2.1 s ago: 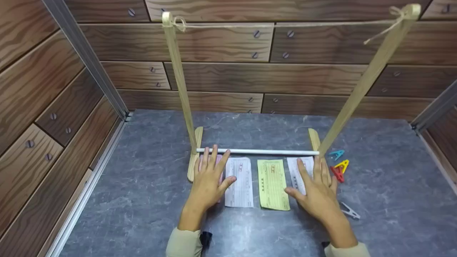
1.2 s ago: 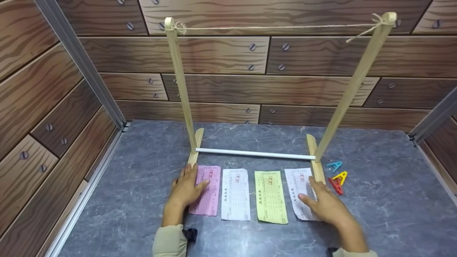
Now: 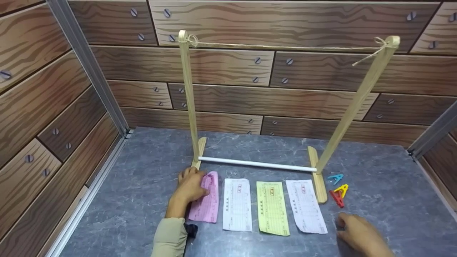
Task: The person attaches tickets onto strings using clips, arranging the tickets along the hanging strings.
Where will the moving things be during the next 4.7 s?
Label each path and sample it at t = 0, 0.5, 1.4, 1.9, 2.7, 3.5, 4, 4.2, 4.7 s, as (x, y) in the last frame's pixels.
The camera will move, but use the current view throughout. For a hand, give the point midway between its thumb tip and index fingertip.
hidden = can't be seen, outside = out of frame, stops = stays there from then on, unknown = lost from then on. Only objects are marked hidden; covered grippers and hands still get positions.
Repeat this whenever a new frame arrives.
pink ticket: (206, 198) (206, 192) (203, 180) (202, 167) (208, 139) (216, 79) (211, 79) (209, 77) (212, 82)
gray clip: hidden hidden (330, 184) (320, 160) (312, 121) (285, 97) (271, 59) (251, 45) (211, 38)
left hand: (215, 185) (213, 175) (212, 158) (211, 145) (214, 114) (216, 44) (211, 50) stops
right hand: (341, 232) (346, 229) (332, 182) (324, 161) (318, 121) (290, 98) (275, 61) (259, 47) (218, 33)

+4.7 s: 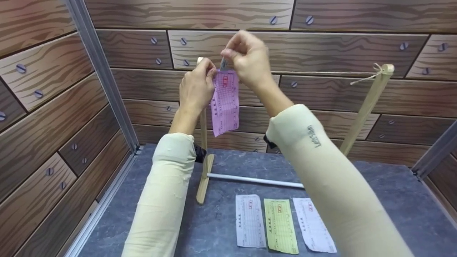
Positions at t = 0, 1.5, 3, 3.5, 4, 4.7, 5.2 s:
left hand: (223, 77) (211, 91) (215, 124) (222, 140) (232, 155) (240, 174) (242, 186)
right hand: (232, 60) (290, 100) (333, 144) (338, 158) (343, 170) (346, 189) (348, 201)

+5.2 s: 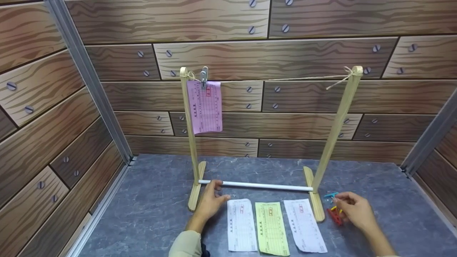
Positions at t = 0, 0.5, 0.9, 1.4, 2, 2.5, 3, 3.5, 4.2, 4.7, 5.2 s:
white ticket: (242, 225) (242, 225) (242, 224) (239, 223) (240, 225) (240, 224) (240, 220) (240, 206) (241, 187) (240, 174) (237, 153)
red clip: (335, 217) (332, 215) (331, 212) (330, 201) (324, 193) (332, 188) (326, 187) (326, 183) (323, 172) (316, 160) (311, 141)
left hand: (233, 191) (236, 201) (236, 207) (232, 206) (233, 204) (233, 205) (232, 199) (234, 184) (235, 173) (236, 157) (234, 134)
right hand: (337, 200) (336, 212) (335, 215) (331, 205) (330, 194) (334, 187) (330, 181) (330, 178) (326, 168) (319, 157) (314, 140)

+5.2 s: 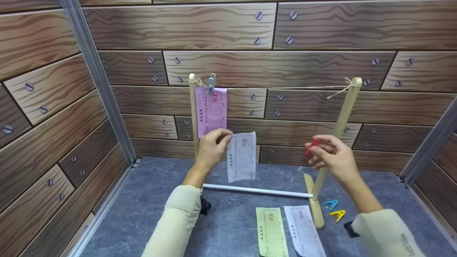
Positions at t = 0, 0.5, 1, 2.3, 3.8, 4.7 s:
white ticket: (241, 156) (246, 140) (250, 118) (248, 113) (244, 120) (240, 117)
red clip: (312, 148) (303, 134) (292, 119) (269, 84) (241, 89) (241, 89)
left hand: (238, 139) (244, 122) (246, 94) (244, 96) (240, 94) (236, 148)
right hand: (315, 147) (305, 134) (294, 120) (270, 86) (290, 97) (342, 141)

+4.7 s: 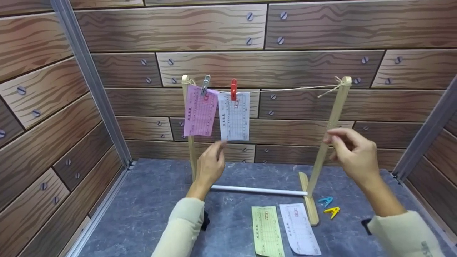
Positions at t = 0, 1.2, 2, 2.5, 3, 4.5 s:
green ticket: (267, 231) (267, 231) (267, 230) (264, 231) (264, 226) (266, 155)
yellow clip: (333, 212) (328, 211) (336, 207) (334, 200) (330, 190) (316, 130)
left hand: (231, 148) (256, 203) (258, 212) (255, 210) (256, 204) (260, 137)
right hand: (333, 138) (337, 205) (340, 218) (343, 207) (340, 192) (324, 130)

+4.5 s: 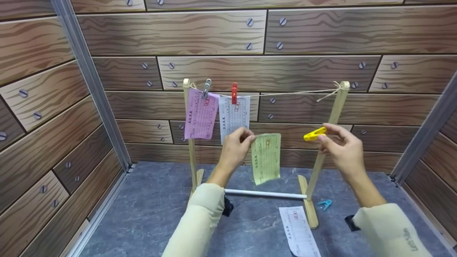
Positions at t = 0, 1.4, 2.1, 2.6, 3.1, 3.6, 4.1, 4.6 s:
green ticket: (266, 158) (273, 124) (270, 128) (272, 131) (269, 123) stops
yellow clip: (315, 133) (293, 92) (271, 99) (270, 96) stops
left hand: (260, 140) (265, 103) (265, 106) (264, 110) (265, 110) (273, 165) (282, 208) (286, 211)
right hand: (323, 134) (301, 93) (278, 99) (279, 95) (328, 119) (342, 183) (326, 206) (326, 208)

